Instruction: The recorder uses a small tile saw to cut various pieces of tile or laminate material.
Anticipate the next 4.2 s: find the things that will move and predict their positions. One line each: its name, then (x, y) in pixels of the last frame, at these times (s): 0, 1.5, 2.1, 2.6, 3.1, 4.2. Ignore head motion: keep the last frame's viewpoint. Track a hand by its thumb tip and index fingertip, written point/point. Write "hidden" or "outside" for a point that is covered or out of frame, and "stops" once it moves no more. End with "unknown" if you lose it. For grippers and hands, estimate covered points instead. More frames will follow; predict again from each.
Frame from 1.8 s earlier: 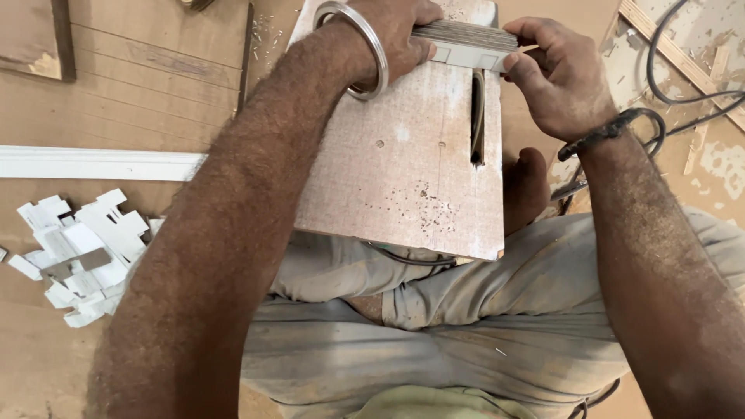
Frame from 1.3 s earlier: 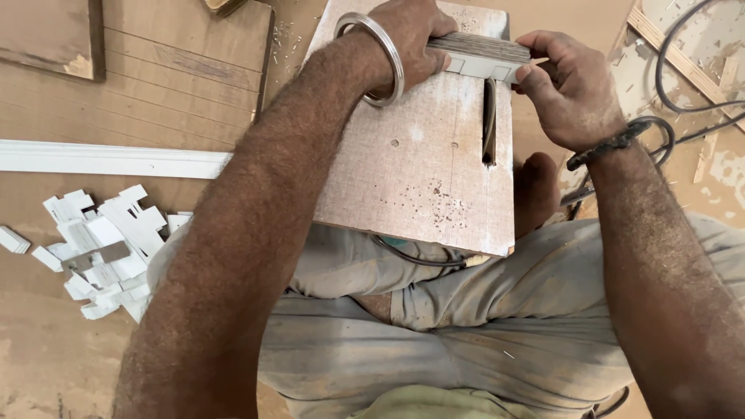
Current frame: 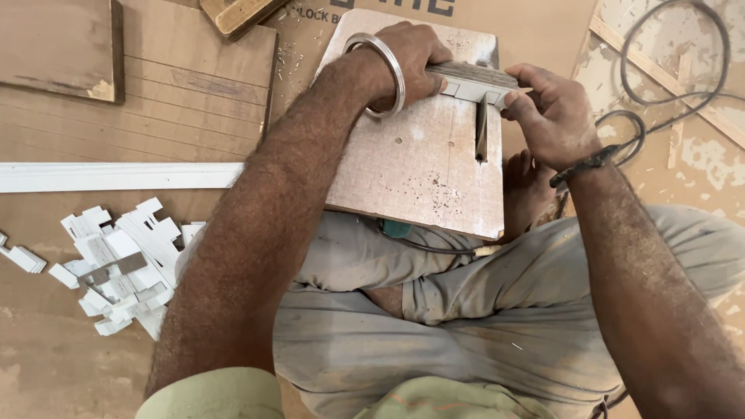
stack of white laminate strips: (464, 83) (465, 119) (483, 235) (304, 308) (251, 305) (280, 241)
small teal saw with plywood top: (411, 132) (411, 132) (411, 132) (411, 132) (392, 98) (368, 120)
left hand: (442, 86)/(438, 80) (439, 121)/(446, 100) (437, 242)/(434, 198) (295, 340)/(294, 303) (249, 335)/(276, 303) (285, 280)/(302, 254)
right hand: (510, 95)/(503, 76) (508, 140)/(502, 118) (538, 276)/(546, 237) (393, 244)/(432, 202) (379, 153)/(410, 124) (389, 196)/(402, 167)

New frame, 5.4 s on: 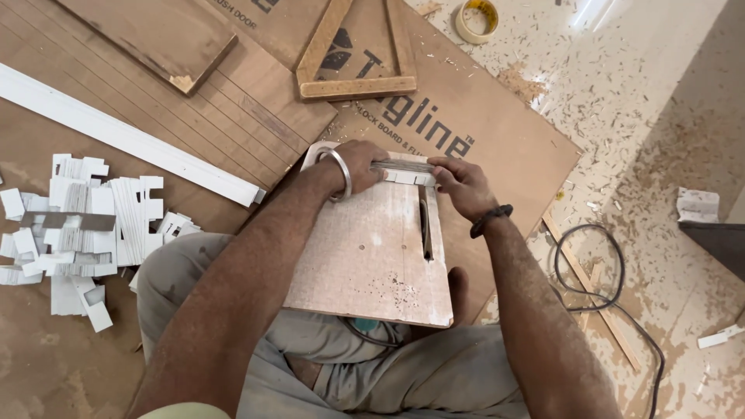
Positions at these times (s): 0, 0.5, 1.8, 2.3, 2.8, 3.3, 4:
right hand: (437, 169)/(430, 163) (439, 172)/(433, 166) (442, 172)/(436, 168) (442, 172)/(435, 170) (443, 176)/(435, 172) (444, 177)/(438, 176) (446, 178)/(440, 180)

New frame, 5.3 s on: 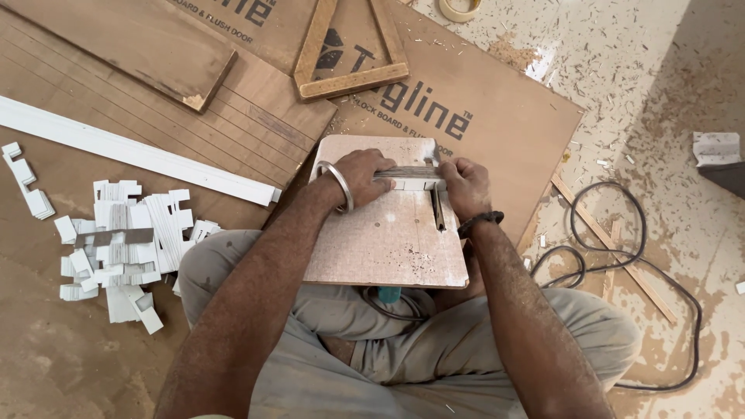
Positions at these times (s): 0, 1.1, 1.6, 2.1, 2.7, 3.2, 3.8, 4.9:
stack of white laminate strips: (405, 178) (408, 187) (408, 194) (413, 218) (469, 313) (484, 316) (446, 195) (422, 164)
left hand: (392, 184)/(390, 168) (394, 192)/(391, 179) (392, 199)/(392, 184) (395, 224)/(394, 207) (440, 314)/(457, 303) (462, 331)/(470, 291) (423, 202)/(422, 182) (406, 167)/(404, 162)
right hand: (444, 165)/(437, 172) (450, 173)/(442, 181) (450, 181)/(442, 190) (457, 206)/(450, 214) (506, 337)/(537, 316) (518, 345)/(533, 305) (492, 212)/(488, 185) (457, 169)/(455, 156)

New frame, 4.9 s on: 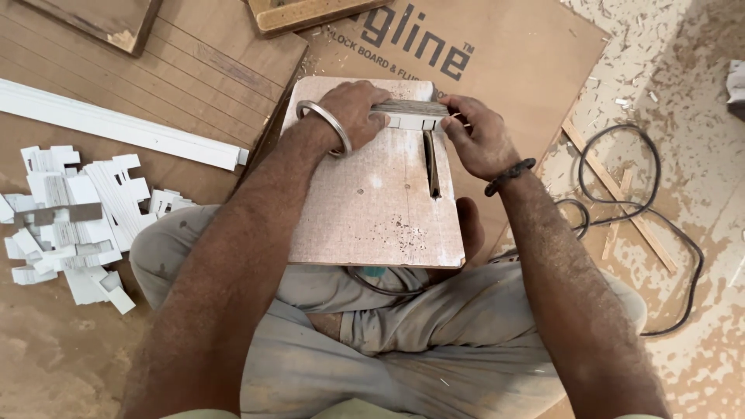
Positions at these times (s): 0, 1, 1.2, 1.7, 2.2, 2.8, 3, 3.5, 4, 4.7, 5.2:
stack of white laminate strips: (405, 114) (406, 120) (404, 121) (405, 124) (408, 130) (410, 137) (408, 141) (396, 191) (414, 198) (428, 107) (426, 108)
left hand: (385, 120)/(384, 111) (389, 127)/(387, 108) (388, 128)/(386, 108) (389, 132)/(387, 114) (391, 137)/(391, 122) (393, 144)/(390, 135) (391, 148)/(386, 144) (375, 197)/(377, 176) (386, 203)/(387, 188) (412, 108)/(412, 99) (408, 112)/(406, 95)
right hand: (447, 118)/(446, 101) (450, 124)/(446, 106) (449, 127)/(445, 108) (448, 131)/(443, 114) (451, 138)/(446, 121) (454, 146)/(450, 128) (452, 151)/(447, 133) (442, 203)/(439, 179) (465, 211)/(465, 188) (470, 115)/(465, 102) (467, 115)/(462, 102)

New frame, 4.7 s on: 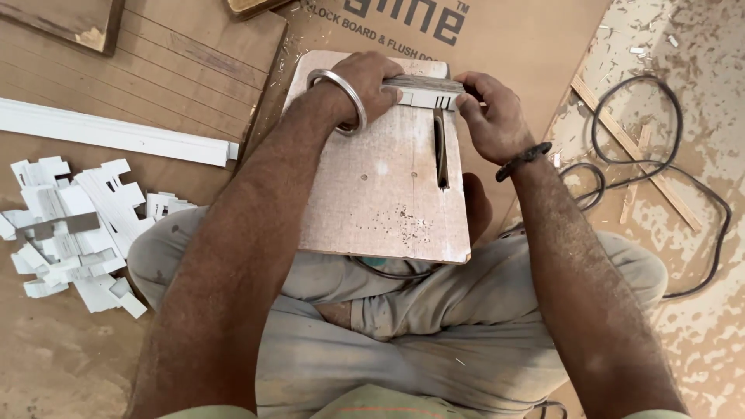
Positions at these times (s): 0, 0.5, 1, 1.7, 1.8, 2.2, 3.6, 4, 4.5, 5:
stack of white laminate strips: (417, 92) (414, 93) (413, 92) (411, 98) (410, 100) (412, 105) (415, 199) (427, 159) (428, 141) (422, 140)
left hand: (399, 95)/(399, 84) (395, 100)/(392, 80) (395, 99)/(393, 89) (393, 105)/(390, 96) (393, 105)/(390, 94) (393, 111)/(388, 110) (390, 203)/(393, 185) (407, 164)/(404, 146) (407, 145)/(406, 125) (402, 144)/(405, 120)
right hand: (462, 96)/(456, 82) (458, 98)/(453, 83) (459, 97)/(454, 82) (456, 104)/(449, 91) (456, 107)/(449, 93) (455, 112)/(450, 96) (467, 216)/(465, 189) (477, 173)/(479, 156) (477, 154)/(476, 139) (472, 153)/(470, 139)

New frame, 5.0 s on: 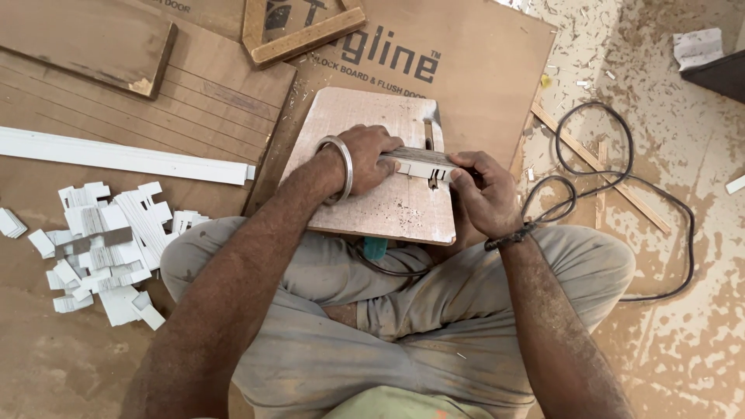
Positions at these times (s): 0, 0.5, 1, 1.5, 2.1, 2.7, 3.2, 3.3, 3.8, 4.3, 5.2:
stack of white laminate strips: (412, 163) (412, 157) (408, 142) (404, 127) (406, 131) (406, 134) (409, 131) stops
left hand: (395, 166)/(396, 147) (395, 161)/(396, 140) (395, 145)/(396, 126) (391, 130)/(393, 116) (391, 135)/(393, 117) (390, 137)/(391, 120) (393, 136)/(394, 118) stops
right hand: (456, 172)/(453, 161) (454, 166)/(451, 157) (448, 150)/(447, 143) (442, 132)/(440, 127) (444, 136)/(442, 131) (443, 138)/(442, 134) (448, 136)/(445, 132) stops

